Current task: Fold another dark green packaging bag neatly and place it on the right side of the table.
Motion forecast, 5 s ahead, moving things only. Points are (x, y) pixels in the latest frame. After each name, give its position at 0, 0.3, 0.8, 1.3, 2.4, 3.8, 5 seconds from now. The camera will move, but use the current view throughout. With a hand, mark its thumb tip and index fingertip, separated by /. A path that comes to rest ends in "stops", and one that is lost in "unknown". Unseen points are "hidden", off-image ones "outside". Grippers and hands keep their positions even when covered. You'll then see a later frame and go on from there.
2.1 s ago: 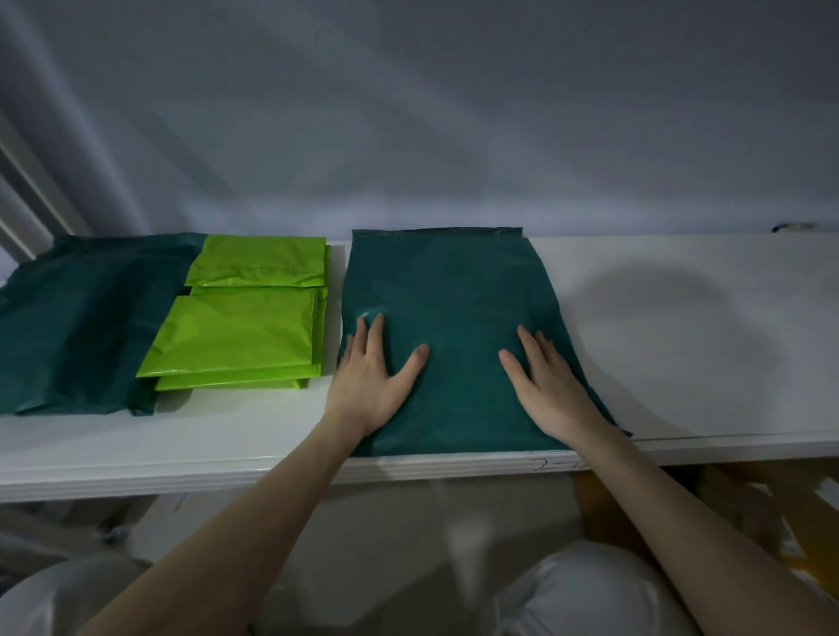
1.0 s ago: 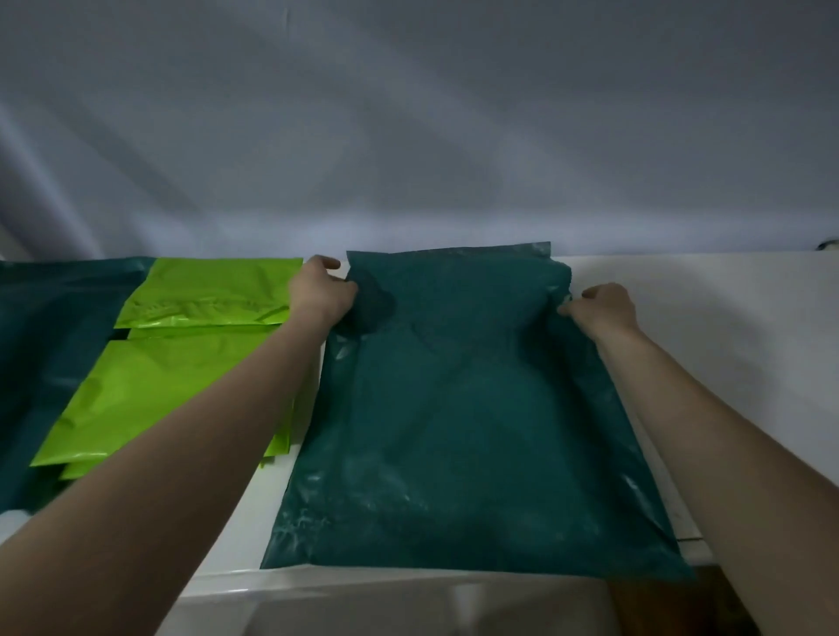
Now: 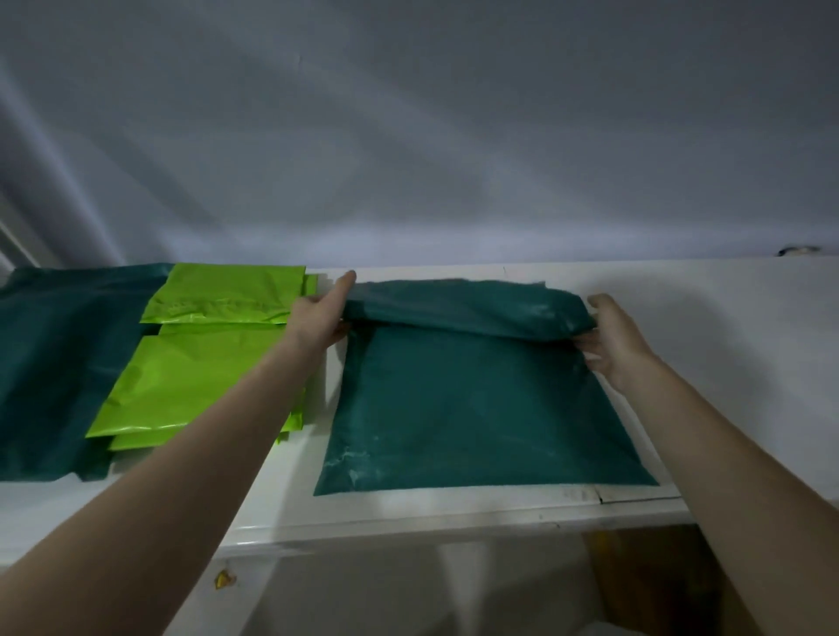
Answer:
dark green packaging bag: (472, 378) (476, 399) (477, 355) (483, 397) (490, 408) (481, 412) (497, 416)
left hand: (352, 273)/(339, 299) (354, 317)/(345, 332) (349, 260)/(351, 253) (341, 333)/(375, 328) (378, 400)/(381, 373) (359, 301)/(352, 308) (450, 349)/(432, 329)
right hand: (584, 301)/(568, 316) (586, 340)/(573, 341) (610, 303)/(604, 288) (635, 324)/(609, 341) (625, 408)/(632, 377) (595, 325)/(589, 332) (456, 344)/(458, 341)

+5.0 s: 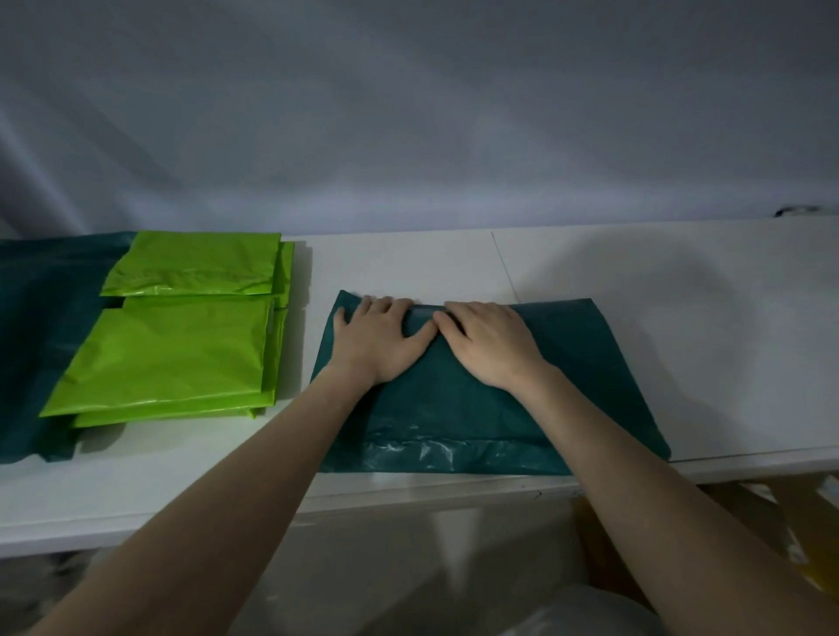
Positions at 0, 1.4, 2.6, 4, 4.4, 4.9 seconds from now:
dark green packaging bag: (482, 386) (490, 340) (484, 341) (486, 337) (485, 336) (481, 333)
left hand: (434, 318)/(415, 298) (350, 337)/(355, 314) (395, 426)/(396, 365) (533, 427)/(534, 367) (574, 401)/(546, 377) (597, 417)/(584, 368)
right hand: (440, 313)/(442, 310) (419, 350)/(431, 295) (400, 415)/(407, 361) (543, 422)/(557, 377) (613, 421)/(610, 384) (630, 420)/(624, 388)

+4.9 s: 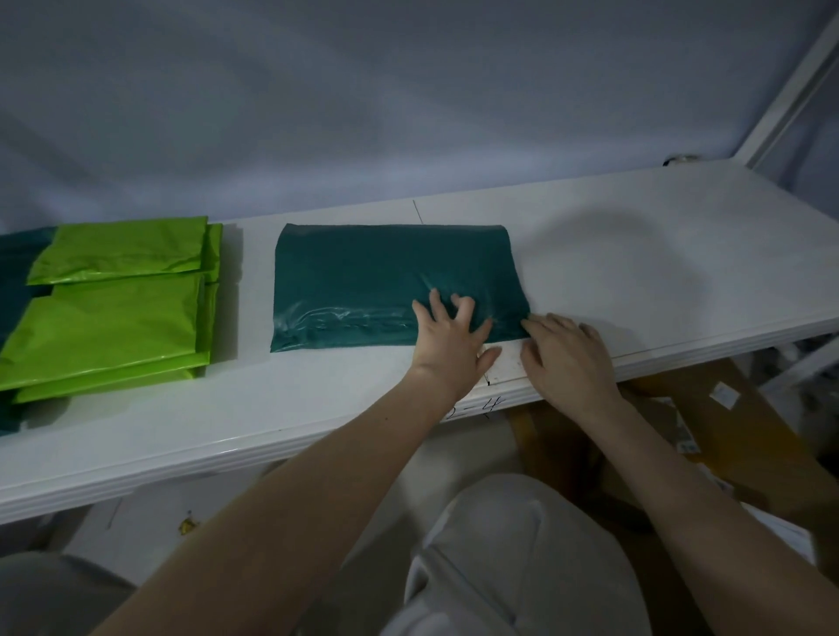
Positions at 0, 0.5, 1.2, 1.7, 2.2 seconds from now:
dark green packaging bag: (397, 283) (406, 269) (401, 307) (368, 288) (293, 280)
left hand: (497, 340)/(489, 303) (455, 355)/(447, 335) (320, 321)/(322, 318) (319, 303)/(302, 260) (248, 291)/(224, 248)
right hand: (525, 340)/(524, 317) (514, 309)/(523, 283) (433, 298)/(477, 273) (395, 283)/(422, 231) (323, 273)/(350, 235)

